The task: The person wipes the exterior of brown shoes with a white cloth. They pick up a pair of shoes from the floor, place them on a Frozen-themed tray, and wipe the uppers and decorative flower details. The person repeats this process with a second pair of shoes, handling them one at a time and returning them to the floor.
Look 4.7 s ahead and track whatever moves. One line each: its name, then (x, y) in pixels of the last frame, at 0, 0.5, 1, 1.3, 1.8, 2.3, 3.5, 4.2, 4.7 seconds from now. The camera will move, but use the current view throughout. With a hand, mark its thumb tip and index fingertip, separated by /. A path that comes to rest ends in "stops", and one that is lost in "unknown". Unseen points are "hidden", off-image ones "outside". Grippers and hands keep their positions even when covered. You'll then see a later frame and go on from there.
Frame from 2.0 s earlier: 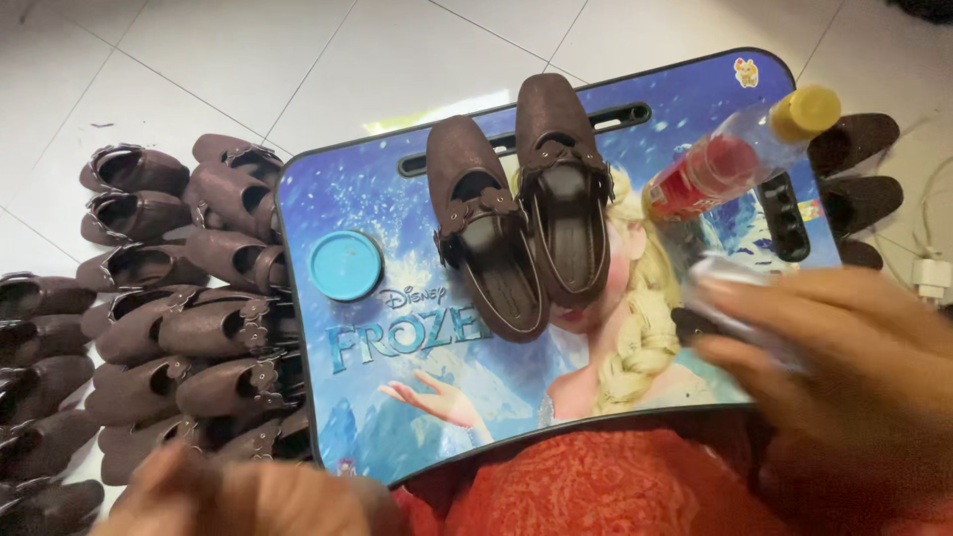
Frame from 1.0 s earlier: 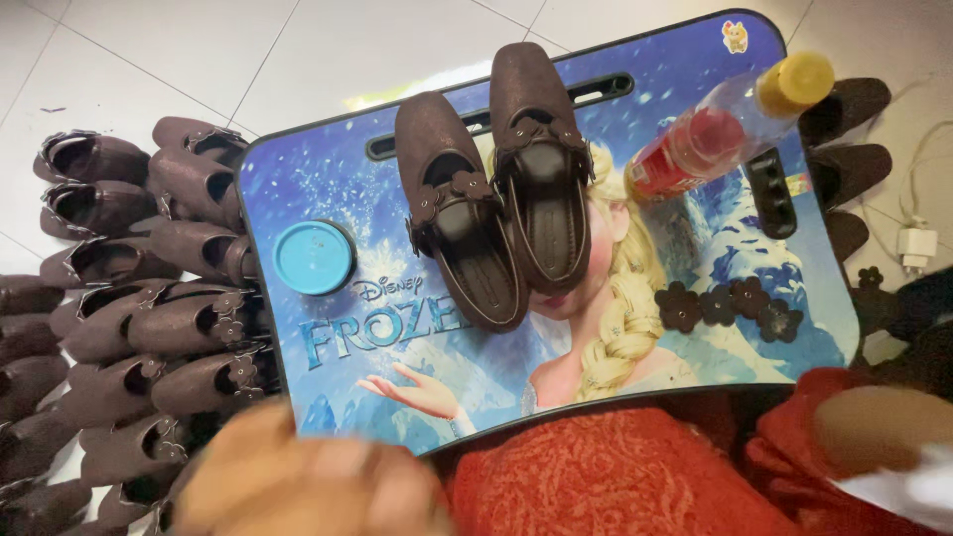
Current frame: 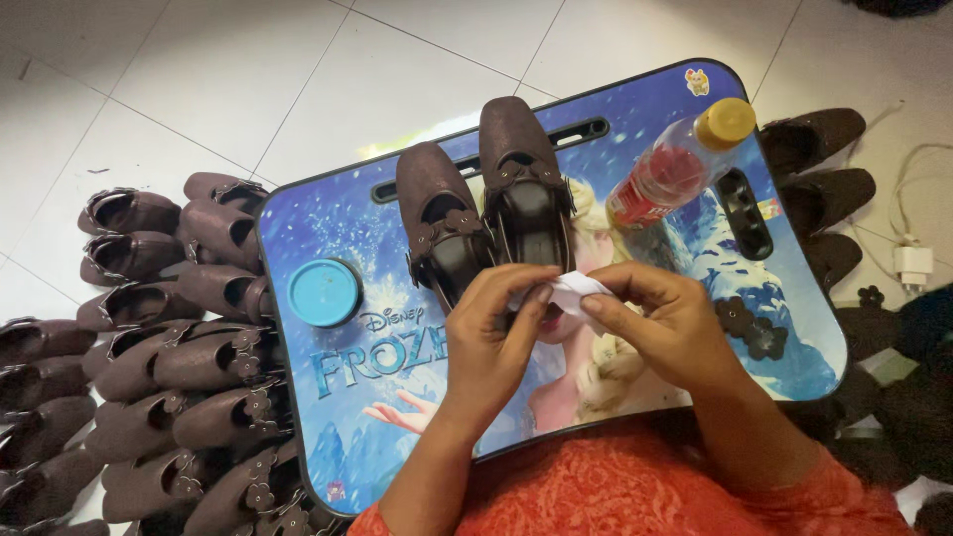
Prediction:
small white cloth: (576, 292) (564, 298) (570, 311) (561, 321) (572, 337) (575, 388) (559, 382) (556, 392) (563, 379)
left hand: (546, 292)/(550, 274) (548, 308)/(557, 302) (566, 336)/(564, 315) (511, 305)/(530, 302) (533, 313)/(543, 307) (538, 432)/(541, 417) (513, 391)/(504, 380) (550, 406)/(551, 389) (521, 388)/(518, 377)
right hand: (592, 307)/(582, 285) (597, 357)/(573, 341) (594, 338)/(600, 308) (599, 365)/(604, 340) (599, 345)/(594, 324) (628, 437)/(614, 420) (604, 405)/(602, 390) (607, 370)/(594, 364) (603, 368)/(589, 349)

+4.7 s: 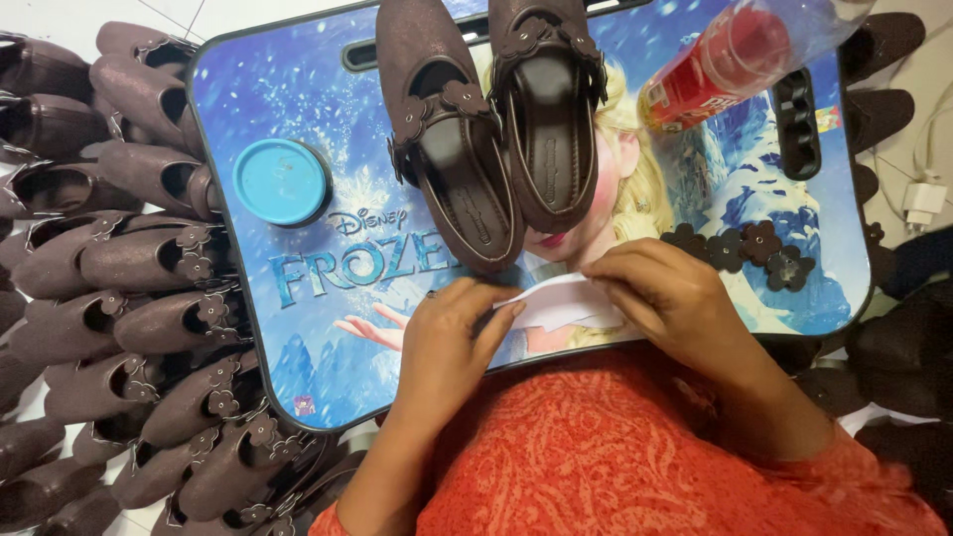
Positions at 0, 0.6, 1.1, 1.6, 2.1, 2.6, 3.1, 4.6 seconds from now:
small white cloth: (563, 304) (569, 310) (608, 287) (625, 270) (645, 225) outside outside hidden
brown shoe with flower strap: (448, 131) (448, 131) (448, 131) (448, 131) (448, 131) (448, 131) (399, 112) (411, 115)
plastic bottle with red label and yellow cap: (744, 51) (744, 51) (744, 51) (744, 51) (744, 51) (744, 51) (760, 35) outside
left hand: (515, 311)/(512, 299) (561, 318)/(554, 297) (609, 307)/(612, 268) (609, 282)/(617, 240) (613, 265)/(621, 203) (522, 282)/(484, 218) (424, 279)/(408, 224) (398, 154)/(350, 115)
right hand: (607, 294)/(596, 273) (586, 310)/(591, 293) (622, 297)/(626, 265) (630, 281)/(648, 253) (666, 241)/(689, 203) outside outside (944, 7)/outside

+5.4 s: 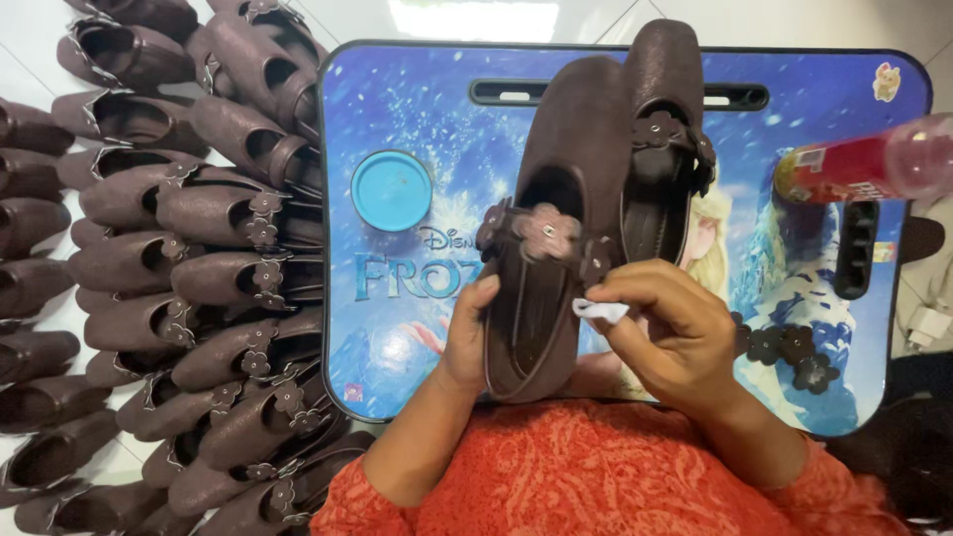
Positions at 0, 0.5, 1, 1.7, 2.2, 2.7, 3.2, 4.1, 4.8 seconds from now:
small white cloth: (602, 310) (604, 320) (606, 321) (609, 322) (624, 283) (582, 291) (684, 288) (754, 200) (727, 187)
brown shoe with flower strap: (554, 231) (551, 228) (585, 226) (525, 202) (529, 190) (521, 195) (571, 228) (616, 299) (591, 261)
left hand: (492, 278)/(537, 247) (492, 289)/(492, 204) (540, 267)/(538, 214) (468, 197)/(536, 174) (471, 204)/(540, 192) (457, 206)/(533, 190) (526, 321)/(528, 224) (574, 376)/(567, 277) (511, 308)/(555, 262)
right hand: (605, 311)/(601, 292) (620, 313)/(620, 296) (585, 358)/(573, 346) (600, 349)/(598, 339) (590, 311)/(599, 295) (576, 327)/(564, 308) (682, 292)/(706, 282) (770, 207)/(774, 186) (726, 193)/(725, 179)

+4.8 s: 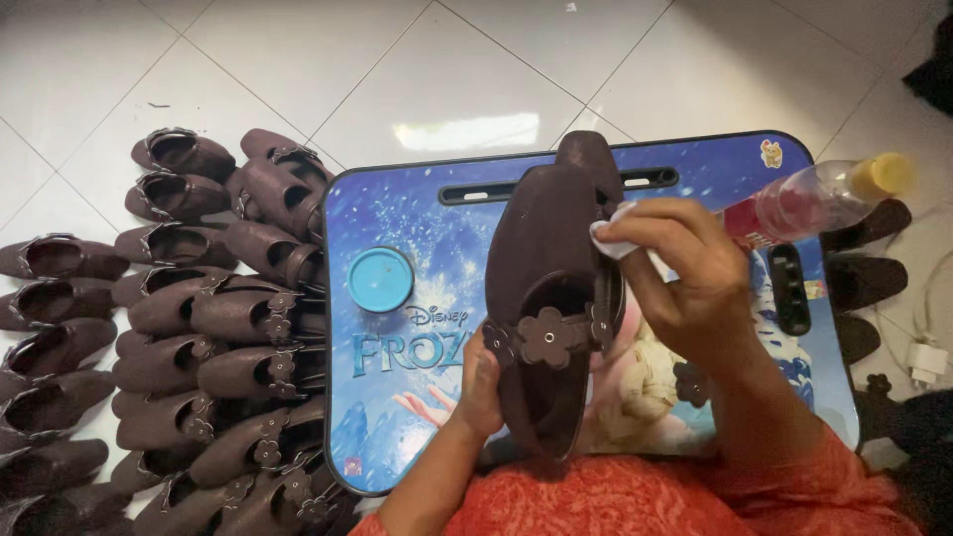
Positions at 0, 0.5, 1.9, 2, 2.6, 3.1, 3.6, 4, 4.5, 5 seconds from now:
small white cloth: (616, 237) (544, 306) (584, 329) (597, 291) (587, 327) (638, 281) (598, 318) (528, 340) (600, 333) (528, 363)
brown shoe with flower strap: (548, 310) (521, 281) (512, 276) (516, 276) (519, 285) (535, 295) (512, 310) (514, 309) (496, 309) (482, 308)
left hand: (484, 353)/(525, 316) (499, 352)/(504, 291) (465, 333)/(477, 274) (468, 335)/(480, 276) (469, 345)/(490, 281) (474, 344)/(508, 293) (459, 318)/(522, 313) (462, 329)/(519, 314) (466, 319)/(516, 327) (465, 364)/(506, 341)
right hand: (619, 241)/(611, 231) (577, 314)/(557, 295) (571, 339)/(566, 321) (583, 315)/(579, 296) (597, 334)/(575, 314) (628, 275)/(627, 262) (602, 316)/(599, 293) (537, 341)/(527, 324) (582, 346)/(582, 329) (529, 363)/(517, 349)

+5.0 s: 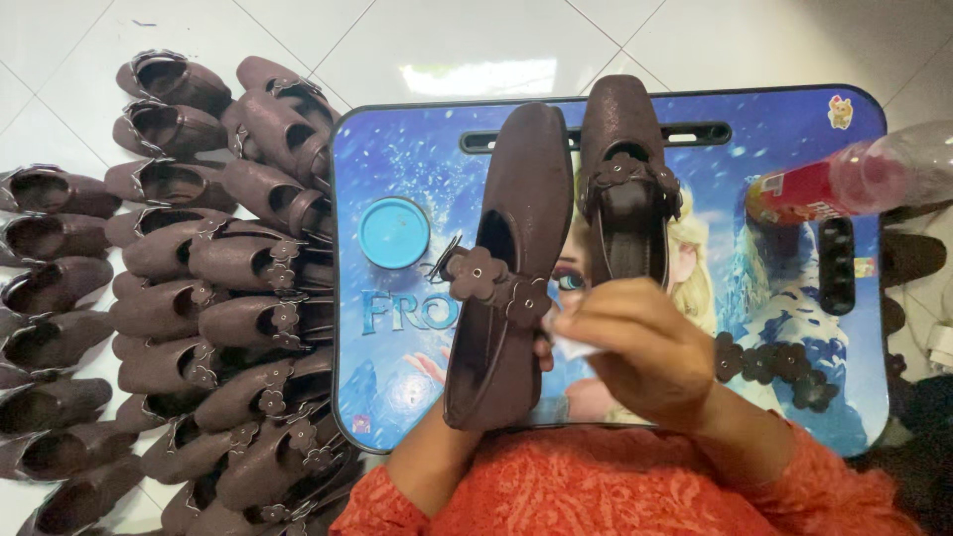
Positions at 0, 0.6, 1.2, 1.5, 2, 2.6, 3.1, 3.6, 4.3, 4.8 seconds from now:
small white cloth: (567, 333) (534, 299) (542, 276) (566, 306) (791, 270) outside outside outside outside hidden
brown shoe with flower strap: (509, 268) (512, 275) (517, 274) (503, 266) (503, 270) (497, 278) (492, 260) (500, 241) (491, 244) (516, 263)
plastic bottle with red label and yellow cap: (855, 177) (855, 177) (855, 177) (855, 177) (855, 177) (855, 177) (855, 177) (873, 172) (892, 190) (863, 175)
left hand: (488, 327)/(532, 304) (495, 320)/(538, 312) (497, 322)/(531, 314) (481, 296)/(545, 276) (448, 275)/(496, 277) (444, 278)/(431, 258) (465, 276)/(445, 247) (504, 284)/(484, 277) (534, 287)/(495, 293) (495, 284)/(510, 298)
right hand: (566, 332)/(559, 319) (545, 319)/(536, 296) (536, 312)/(511, 285) (589, 316)/(561, 292) (798, 262)/(799, 240) outside outside outside outside (852, 184)/(878, 144)

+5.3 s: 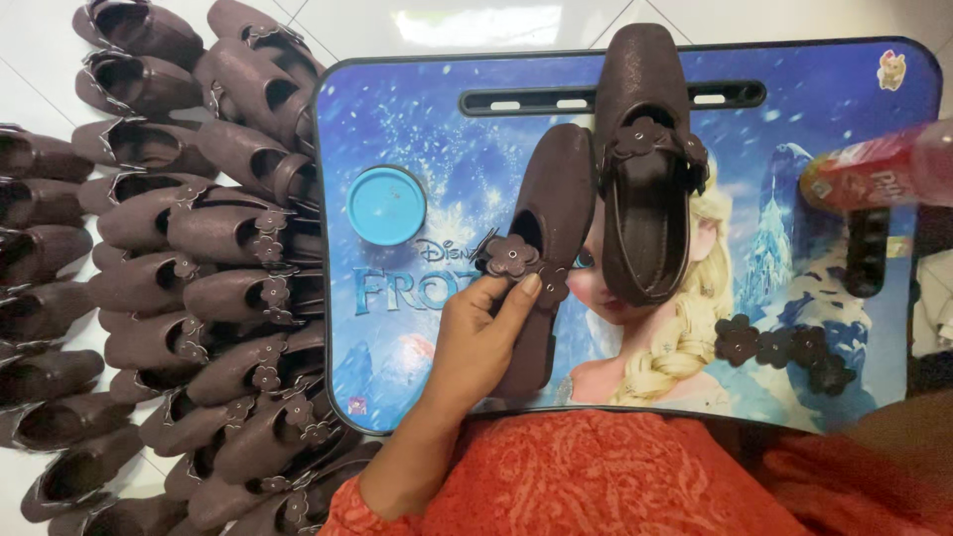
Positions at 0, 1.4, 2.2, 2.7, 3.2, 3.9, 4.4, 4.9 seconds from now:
brown shoe with flower strap: (539, 256) (521, 214) stops
left hand: (532, 283)/(543, 296) (516, 220)/(528, 240) (510, 223)/(528, 242) (509, 219)/(523, 250) stops
right hand: (910, 240)/outside (540, 252)/(535, 240) (552, 259)/(549, 244) (526, 265)/(520, 250) (529, 276)/(516, 257) (542, 252)/(540, 243) (552, 242)/(545, 228) (556, 253)/(550, 240)

